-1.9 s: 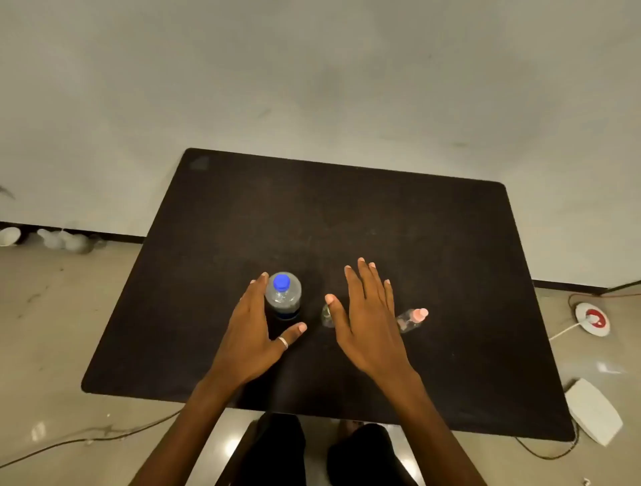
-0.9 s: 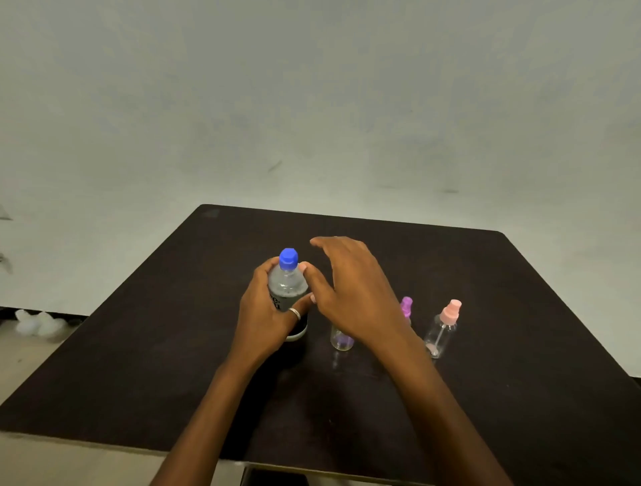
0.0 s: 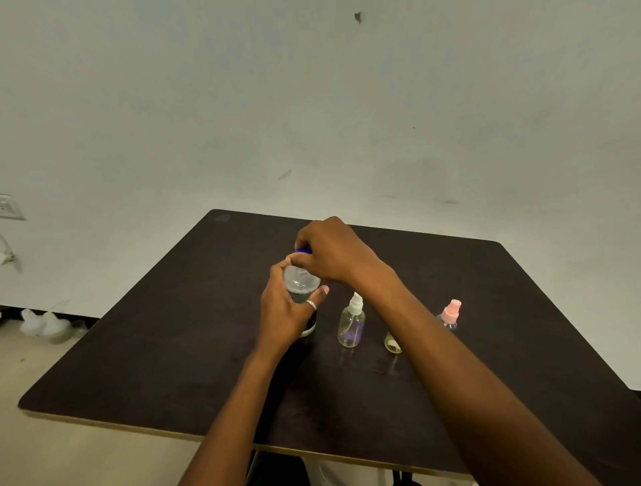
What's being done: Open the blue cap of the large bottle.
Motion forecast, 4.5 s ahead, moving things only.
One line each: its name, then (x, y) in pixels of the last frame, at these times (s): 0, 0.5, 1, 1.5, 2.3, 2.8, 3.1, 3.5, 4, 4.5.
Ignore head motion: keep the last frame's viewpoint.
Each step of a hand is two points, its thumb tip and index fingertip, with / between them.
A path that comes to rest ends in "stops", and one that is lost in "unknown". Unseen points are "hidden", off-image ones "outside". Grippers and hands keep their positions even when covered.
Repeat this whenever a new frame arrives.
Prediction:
blue bottle cap: (302, 252) (301, 257) (299, 265) (299, 256) (298, 257) (297, 258) (296, 259) (297, 258) (297, 257) (299, 264)
right hand: (291, 257)/(300, 258) (304, 263)/(286, 249) (287, 255)/(309, 256) (298, 267)/(286, 261) (302, 262)/(288, 261) (288, 247)/(298, 242) (300, 263)/(289, 259) (283, 249)/(305, 250) (300, 265)/(281, 254) (295, 255)/(299, 251)

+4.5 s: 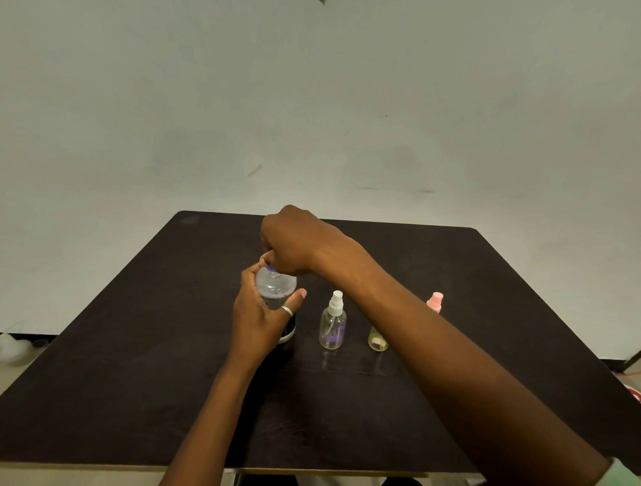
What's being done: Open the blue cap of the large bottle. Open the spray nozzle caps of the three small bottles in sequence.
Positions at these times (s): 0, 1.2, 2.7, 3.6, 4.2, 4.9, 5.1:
blue bottle cap: (271, 268) (272, 231) hidden hidden hidden hidden hidden
left hand: (305, 292)/(272, 260) (311, 293)/(271, 259) (284, 272)/(267, 248) (353, 328)/(329, 311) stops
right hand: (266, 257)/(271, 252) (274, 237)/(262, 226) (325, 261)/(317, 257) (324, 304)/(344, 298) (331, 306)/(333, 299) (338, 306)/(331, 304) (331, 310)/(328, 300)

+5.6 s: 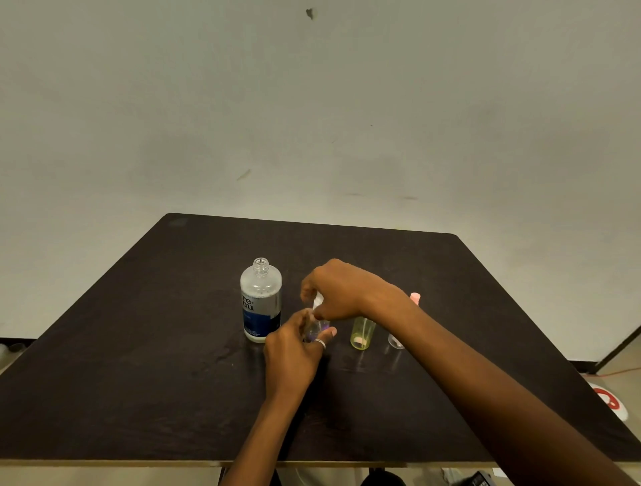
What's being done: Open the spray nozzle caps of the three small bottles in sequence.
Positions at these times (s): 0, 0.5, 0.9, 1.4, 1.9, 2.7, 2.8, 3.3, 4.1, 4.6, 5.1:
white spray nozzle: (319, 300) (320, 302) (322, 289) (329, 241) (316, 286) (313, 295) stops
left hand: (335, 327)/(318, 311) (335, 326)/(315, 308) (335, 328)/(313, 305) (334, 329)/(312, 305) (334, 328)/(313, 306) (333, 328)/(314, 305) (333, 329)/(314, 305) (334, 329)/(314, 306) (334, 330)/(316, 307) (337, 332)/(316, 306) (341, 338)/(301, 301)
right hand: (312, 308)/(309, 302) (316, 308)/(311, 299) (321, 294)/(321, 291) (326, 248)/(321, 244) (321, 297)/(313, 281) (320, 297)/(311, 290) (320, 297)/(311, 289) (320, 299)/(311, 287) (321, 300)/(315, 276) (358, 283)/(348, 255) (365, 312)/(365, 303)

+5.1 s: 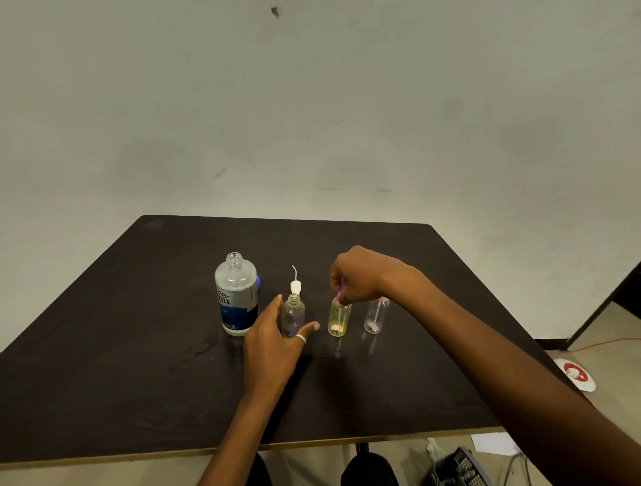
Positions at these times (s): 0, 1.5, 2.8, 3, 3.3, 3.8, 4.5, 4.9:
purple spray nozzle: (343, 293) (343, 296) (356, 251) (361, 227) (337, 251) (314, 275) (313, 283) (314, 283)
left hand: (317, 326)/(277, 294) (352, 316)/(340, 302) (354, 316)/(339, 300) stops
right hand: (338, 300)/(339, 291) (343, 300)/(331, 296) (356, 262)/(348, 262) (356, 241)/(347, 239) (341, 260)/(333, 247) (326, 294)/(322, 279) (330, 296)/(324, 286) (329, 295)/(322, 285)

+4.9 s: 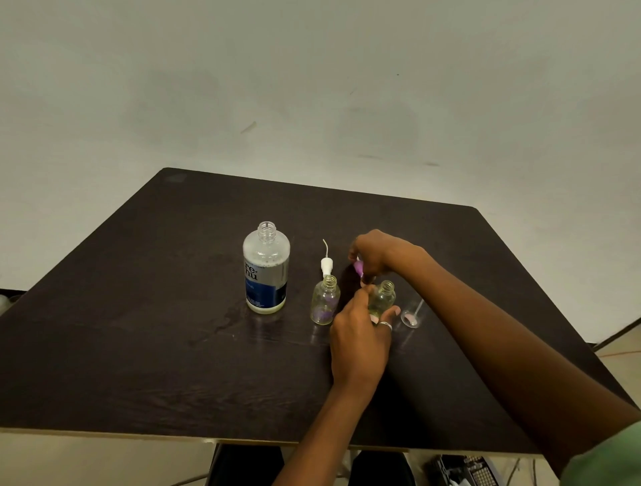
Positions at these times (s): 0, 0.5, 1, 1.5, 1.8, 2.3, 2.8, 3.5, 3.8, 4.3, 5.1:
pink spray nozzle: (434, 282) (434, 282) (434, 282) (434, 282) (438, 282) (448, 290) (450, 288) (455, 290) stops
left hand: (397, 307)/(377, 284) (397, 306)/(378, 284) (400, 309)/(378, 283) (405, 318)/(365, 278) (431, 343)/(395, 290) (463, 326)/(438, 295) (449, 320)/(437, 295) stops
right hand: (364, 278)/(355, 265) (368, 276)/(355, 247) (407, 275)/(407, 255) (426, 293)/(424, 278) (430, 289)/(428, 280) (437, 295)/(435, 289) (432, 290)/(447, 297) (434, 293)/(443, 295) (429, 288)/(440, 287) (431, 295)/(433, 287) (428, 288)/(445, 294)

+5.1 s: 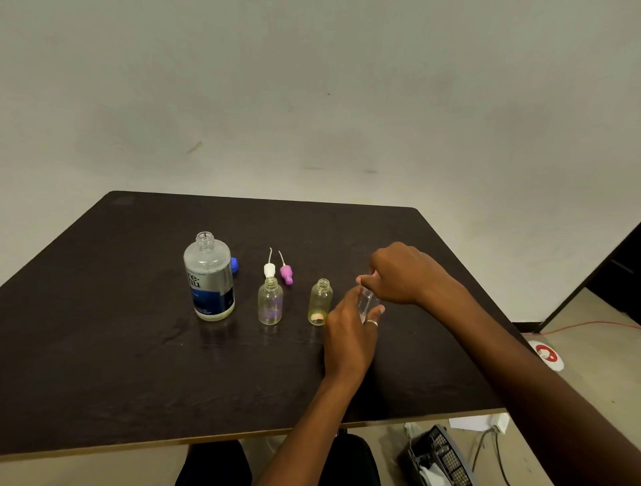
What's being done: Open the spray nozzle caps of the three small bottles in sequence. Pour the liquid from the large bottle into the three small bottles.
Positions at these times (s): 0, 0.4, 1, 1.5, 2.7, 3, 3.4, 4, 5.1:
pink spray nozzle: (375, 275) (377, 272) (394, 249) (365, 225) (328, 264) (312, 267) stops
left hand: (381, 307)/(368, 288) (380, 306)/(368, 287) (380, 305)/(365, 285) (379, 305)/(361, 282) (383, 305)/(366, 283) (383, 305)/(366, 283) (384, 306)/(366, 283) (389, 336)/(353, 296) (276, 310)/(249, 286)
right hand: (359, 279)/(375, 283) (358, 274)/(386, 280) (388, 257)/(389, 257) (373, 236)/(361, 224) (338, 282)/(334, 260) (336, 282)/(330, 260) (343, 277)/(341, 255) (374, 247)/(374, 228) (293, 255)/(294, 240)

